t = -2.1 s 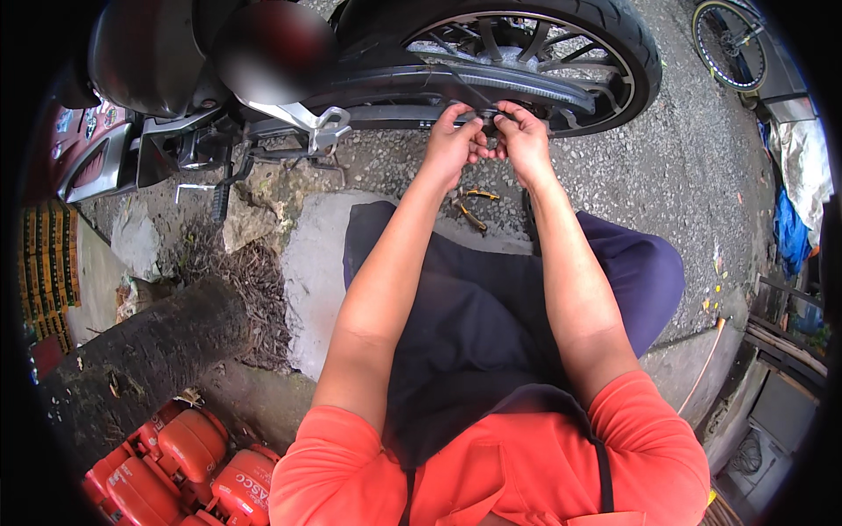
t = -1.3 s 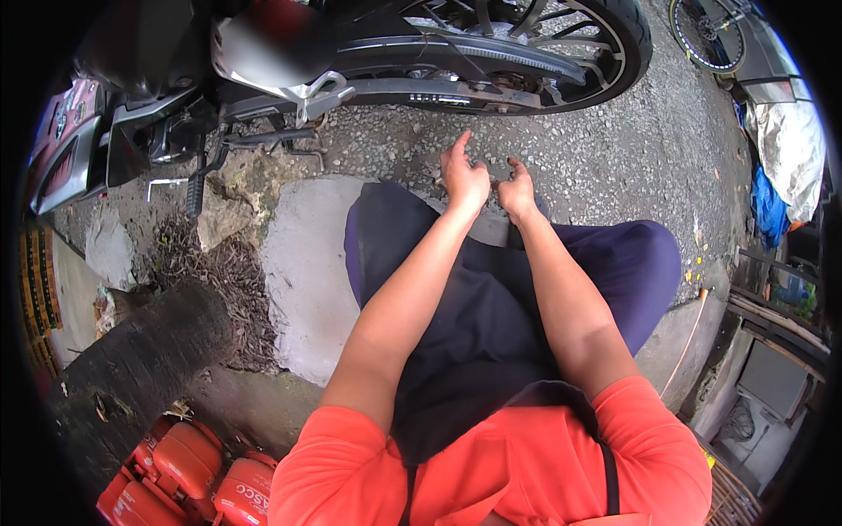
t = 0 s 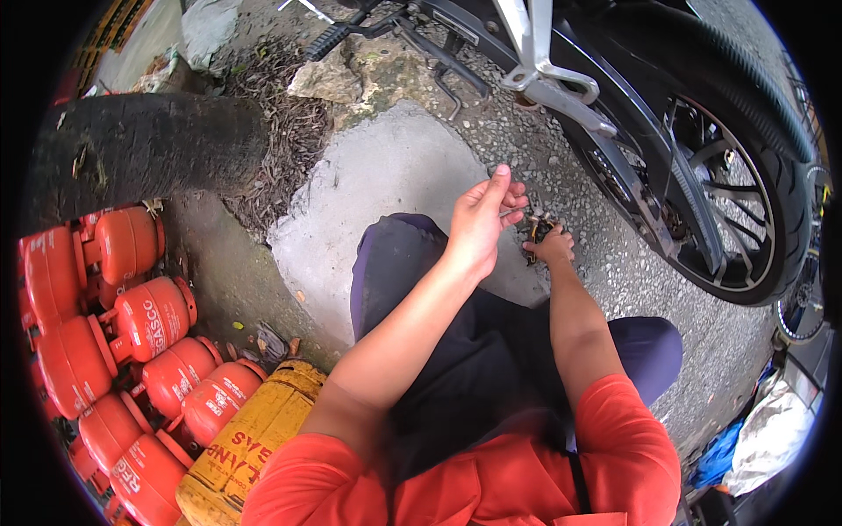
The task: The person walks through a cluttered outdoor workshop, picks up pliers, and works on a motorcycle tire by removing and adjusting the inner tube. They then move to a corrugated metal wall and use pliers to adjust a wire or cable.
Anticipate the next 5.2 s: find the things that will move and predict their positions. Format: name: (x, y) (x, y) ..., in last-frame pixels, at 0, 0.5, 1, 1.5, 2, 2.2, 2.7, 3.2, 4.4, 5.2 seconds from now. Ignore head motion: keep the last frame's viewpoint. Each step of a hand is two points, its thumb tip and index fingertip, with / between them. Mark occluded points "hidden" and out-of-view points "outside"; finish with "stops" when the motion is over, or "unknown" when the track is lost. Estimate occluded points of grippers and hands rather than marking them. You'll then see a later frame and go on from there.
yellow and black handled pliers: (538, 230) (541, 235) (547, 250) (687, 445) hidden hidden hidden hidden hidden hidden
left hand: (501, 169)/(513, 185) (537, 172)/(541, 183) (550, 156)/(549, 169) (565, 212)/(556, 219) (659, 410)/(642, 396) (721, 474)/(710, 460) (752, 467)/(751, 459) (753, 304)/(751, 279) (723, 497)/(723, 494) unknown
right hand: (524, 247)/(561, 224) (532, 249)/(564, 231) (556, 225)/(563, 226) (560, 317)/(548, 315) outside unknown

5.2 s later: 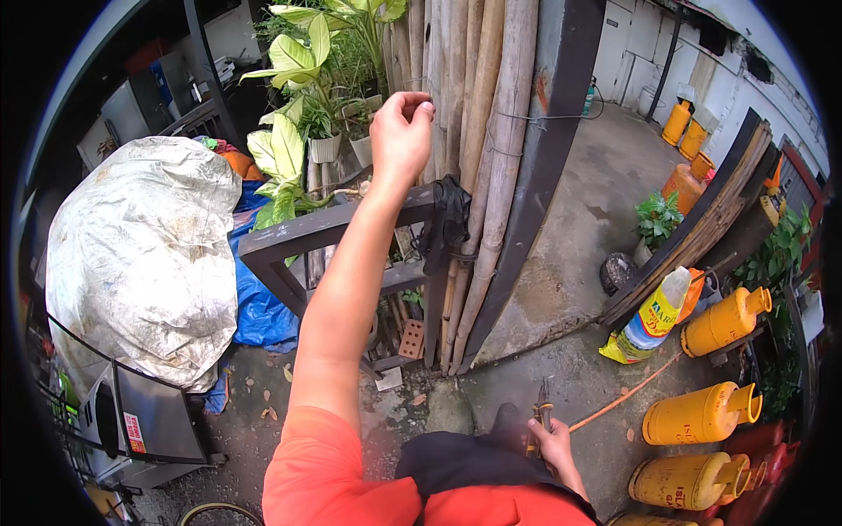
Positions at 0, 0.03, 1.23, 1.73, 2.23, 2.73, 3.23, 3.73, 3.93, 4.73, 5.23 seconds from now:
yellow and black handled pliers: (541, 416) (542, 411) (574, 329) (563, 349) (548, 320) (593, 290) (638, 296) (665, 345) (666, 398) (722, 403) (769, 344)
left hand: (435, 111)/(434, 105) (420, 98)/(420, 93) (390, 77)/(394, 69) (342, 97)/(342, 87) (480, 289)/(484, 293) (576, 316)/(569, 304) (556, 341)/(550, 333) (612, 374)/(605, 362) (633, 368)/(625, 360) (607, 354)/(600, 356) (602, 334)/(599, 335)
right hand: (531, 422)/(532, 428) (534, 417)/(534, 423) (567, 341)/(571, 348) (553, 358)/(558, 365) (543, 329)/(550, 339) (589, 298)/(586, 306) (633, 308)/(631, 312) (664, 359)/(657, 362) (661, 400)/(657, 405) (718, 407)/(714, 412) (764, 342)/(760, 349)

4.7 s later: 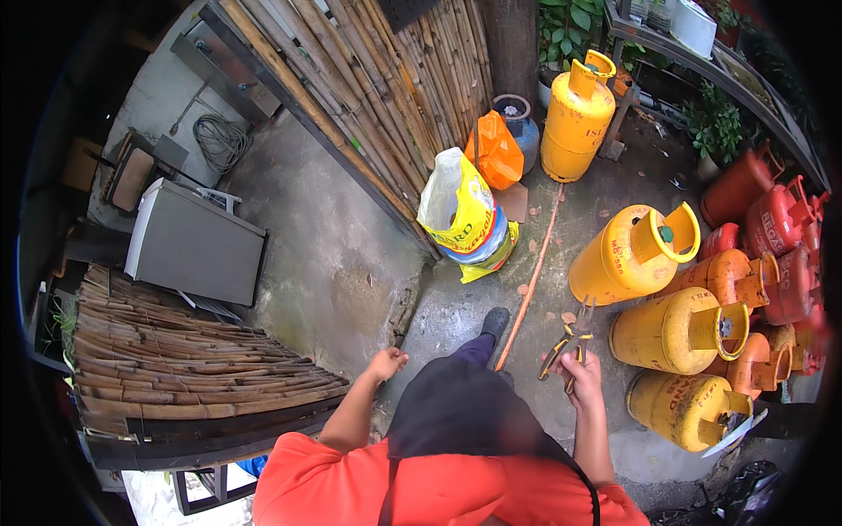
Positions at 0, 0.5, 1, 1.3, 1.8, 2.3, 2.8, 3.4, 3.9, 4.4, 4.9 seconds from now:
yellow and black handled pliers: (574, 339) (597, 209) (691, 263) (709, 384) outside outside outside hidden hidden hidden hidden
left hand: (407, 356)/(404, 360) (420, 304)/(419, 307) (496, 265)/(491, 269) (491, 295)/(485, 296) (553, 332)/(548, 331) (577, 385)/(572, 375) outside unknown
right hand: (566, 353)/(565, 362) (572, 228)/(573, 246) (666, 269)/(653, 270) (686, 385)/(664, 393) outside outside outside unknown

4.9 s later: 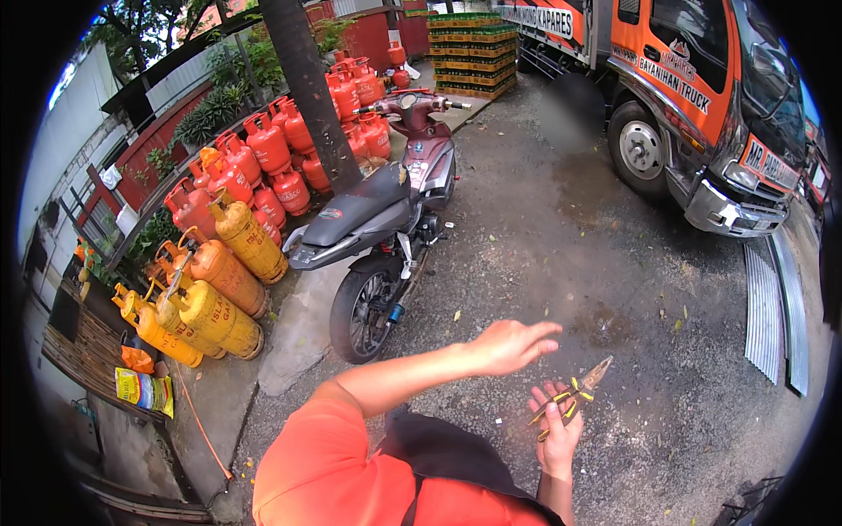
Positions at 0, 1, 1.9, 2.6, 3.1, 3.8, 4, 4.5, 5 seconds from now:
yellow and black handled pliers: (576, 393) (575, 225) (537, 85) (475, 73) (452, 70) (436, 70) (433, 70) (422, 54) (436, 48)
left hand: (550, 347)/(558, 326) (502, 197)/(497, 203) (514, 138)/(510, 142) (438, 103)/(439, 109) (437, 123)/(434, 127) (407, 77)/(405, 80) (399, 88)/(398, 91) (398, 76)/(396, 78) (416, 62)/(414, 64)
right hand: (553, 404)/(561, 384) (574, 227)/(575, 230) (539, 87)/(538, 91) (535, 136)/(537, 137) (454, 72)/(458, 73) (456, 86)/(458, 87) (433, 70)/(435, 70) (421, 54)/(422, 55) (434, 48)/(435, 49)

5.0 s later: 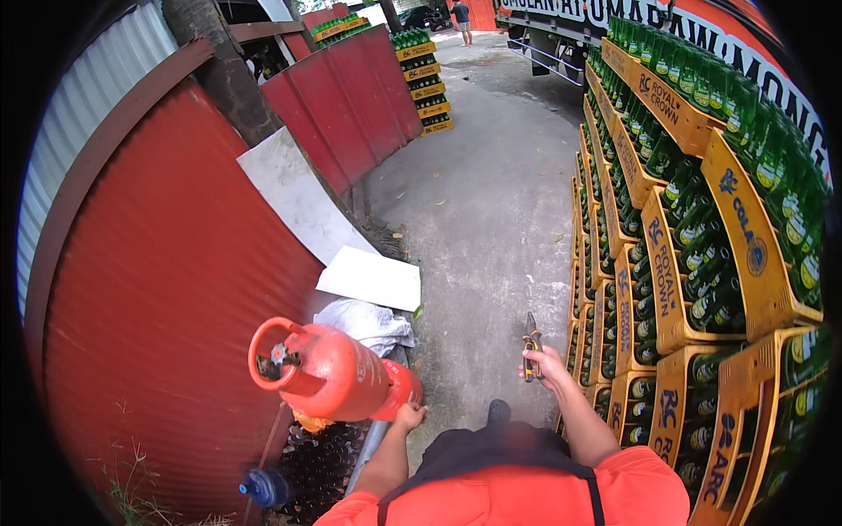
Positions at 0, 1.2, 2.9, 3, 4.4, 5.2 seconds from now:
yellow and black handled pliers: (531, 346) hidden (311, 113) (307, 113) (272, 126) (267, 122)
left hand: (426, 408)/(421, 416) (454, 184)/(451, 191) (360, 116)/(362, 120) (357, 118)/(359, 121) (238, 163)/(238, 166) (233, 158)/(235, 158)
right hand: (524, 353)/(526, 354) (555, 160)/(558, 162) (318, 112)/(319, 112) (312, 112)/(314, 113) (271, 126)/(275, 125) (266, 123)/(269, 121)

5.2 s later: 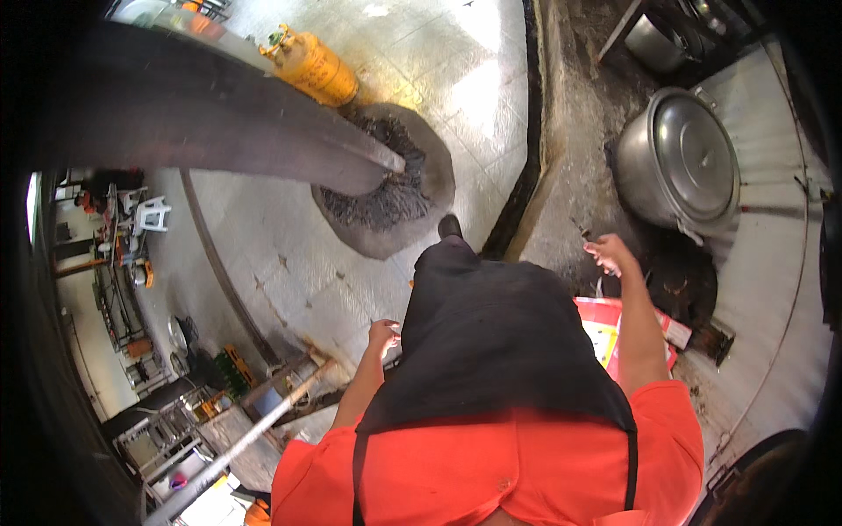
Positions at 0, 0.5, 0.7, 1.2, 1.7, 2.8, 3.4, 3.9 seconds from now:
yellow and black handled pliers: (589, 241) (549, 44) (530, 2) outside hidden hidden hidden hidden
left hand: (391, 327)/(398, 323) (417, 33)/(423, 35) (421, 1)/(419, 7) outside outside outside outside outside
right hand: (585, 247)/(595, 257) (529, 159)/(531, 166) (516, 106)/(518, 114) outside outside outside unknown

